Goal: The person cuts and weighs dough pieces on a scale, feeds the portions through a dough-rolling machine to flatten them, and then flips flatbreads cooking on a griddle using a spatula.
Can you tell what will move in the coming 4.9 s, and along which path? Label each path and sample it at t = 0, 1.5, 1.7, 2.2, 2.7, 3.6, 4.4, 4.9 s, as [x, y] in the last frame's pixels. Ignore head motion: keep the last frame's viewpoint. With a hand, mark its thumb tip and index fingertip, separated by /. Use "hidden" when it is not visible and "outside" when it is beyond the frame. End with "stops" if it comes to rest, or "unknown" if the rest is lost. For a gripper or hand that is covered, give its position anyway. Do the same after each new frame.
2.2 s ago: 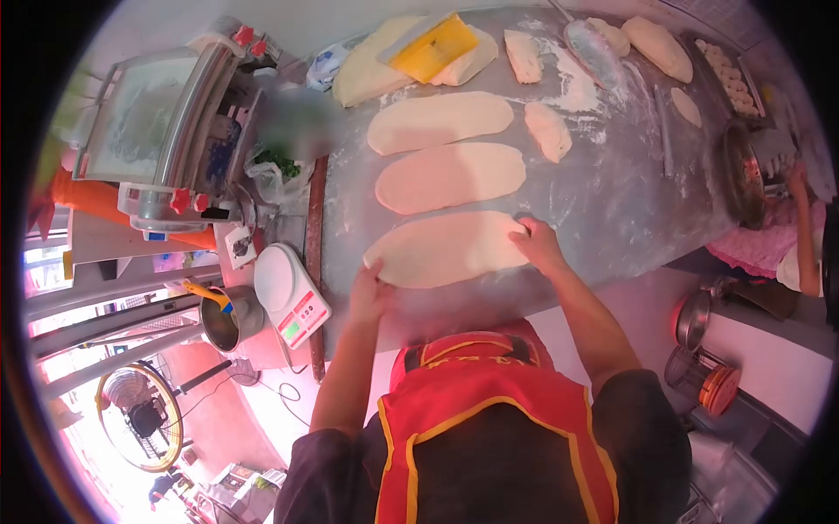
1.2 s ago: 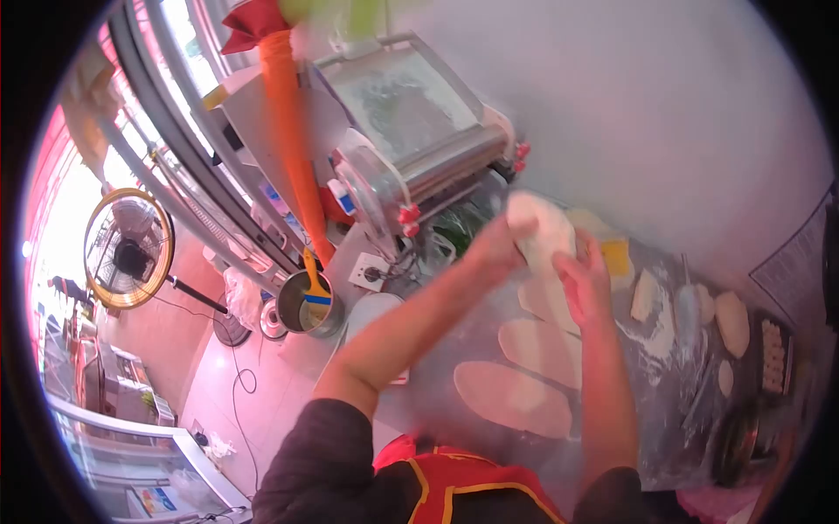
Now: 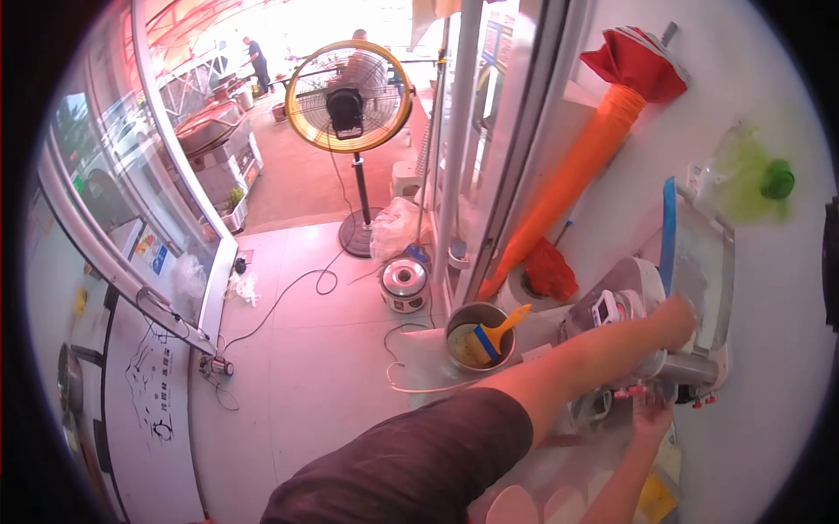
oblong piece of dough: hidden [639, 395] [639, 399] [643, 403] [640, 419] [649, 440] [634, 449] [611, 482]
left hand: [679, 342]/[678, 334] [673, 344]/[676, 341] [676, 343]/[677, 340] [678, 342]/[679, 338] [679, 344]/[677, 341] [685, 416]/[684, 407] [645, 374]/[653, 384] [642, 427]/[649, 436]
right hand: [674, 394]/[658, 382] [657, 387]/[649, 381] [652, 395]/[648, 384] [645, 415]/[643, 405] [637, 432]/[637, 423] [643, 471]/[641, 461] [630, 505]/[629, 492] outside/[602, 522]

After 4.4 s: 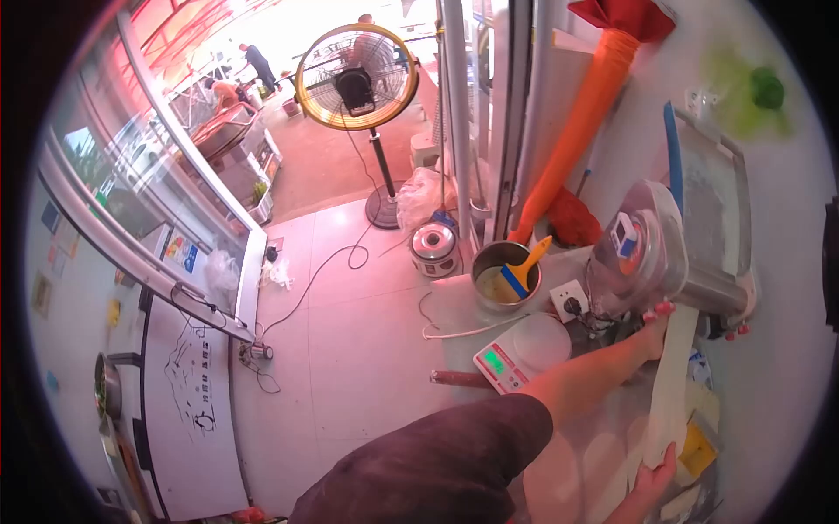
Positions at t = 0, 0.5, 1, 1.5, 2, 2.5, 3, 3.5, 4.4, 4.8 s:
oblong piece of dough: [671, 386] [649, 423] outside outside outside outside outside outside hidden hidden
left hand: [675, 304]/[684, 315] [676, 358]/[685, 370] outside/[653, 521] outside/[649, 517] [566, 517]/[583, 508] [568, 317]/[572, 306] [554, 328]/[567, 321] [284, 337]/[281, 336] [247, 192]/[249, 196] [250, 212]/[249, 218]
right hand: [670, 449]/[669, 436] [642, 484]/[643, 470] outside outside outside outside [484, 492]/[509, 495] [353, 355]/[361, 344] [310, 193]/[315, 188] [315, 168]/[319, 171]

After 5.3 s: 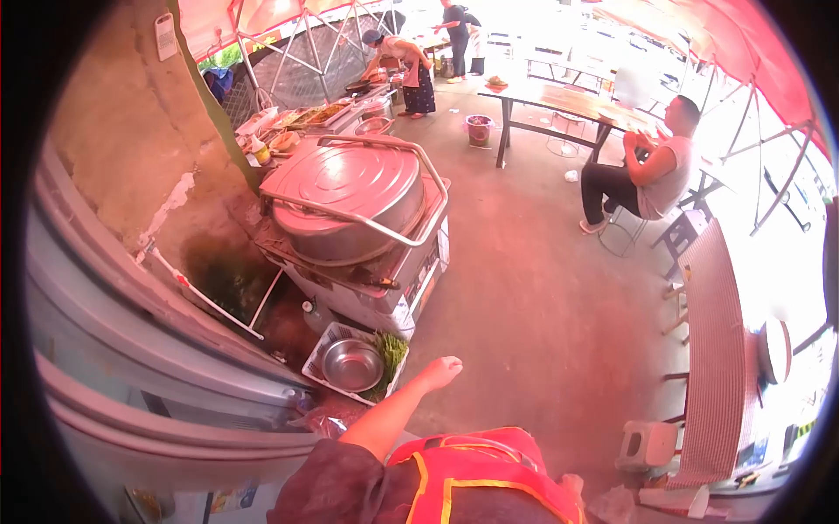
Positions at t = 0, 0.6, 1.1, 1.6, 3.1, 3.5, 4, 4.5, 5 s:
metal spatula tongs: hidden hidden [317, 133] [317, 133] [496, 159] [531, 187] [544, 184] [548, 197] [474, 154]
round metal griddle lid: [346, 191] [346, 191] [346, 191] [346, 191] [346, 191] [346, 191] [346, 191] [348, 192] [316, 140]
left hand: [460, 367]/[460, 363] [445, 334]/[440, 343] [463, 282]/[463, 288] [462, 222]/[465, 227] [455, 273]/[452, 277] [457, 223]/[437, 221] [437, 230]/[424, 224] [439, 227]/[428, 235] [374, 114]/[368, 108]
right hand: [558, 483]/[560, 481] [549, 216]/[549, 212] [454, 135]/[452, 133] [346, 130]/[340, 123] [505, 170]/[512, 170] [542, 196]/[543, 196] [550, 198]/[553, 192] [559, 214]/[564, 208] [493, 164]/[492, 161]

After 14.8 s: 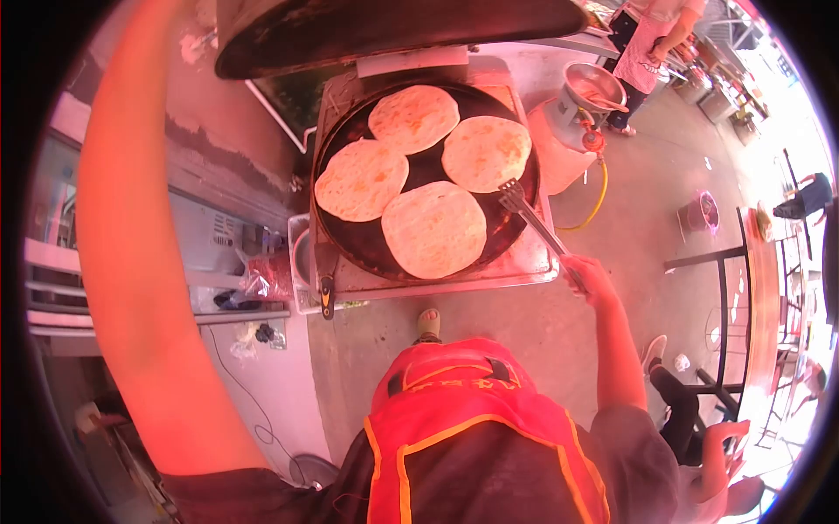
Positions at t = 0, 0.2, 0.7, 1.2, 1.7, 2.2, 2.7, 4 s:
metal spatula tongs: hidden [534, 225] [544, 251] [632, 365] [644, 389] [691, 231] [630, 116] [526, 12]
round metal griddle lid: hidden [397, 16] [407, 4] [426, 155] [448, 143] stops

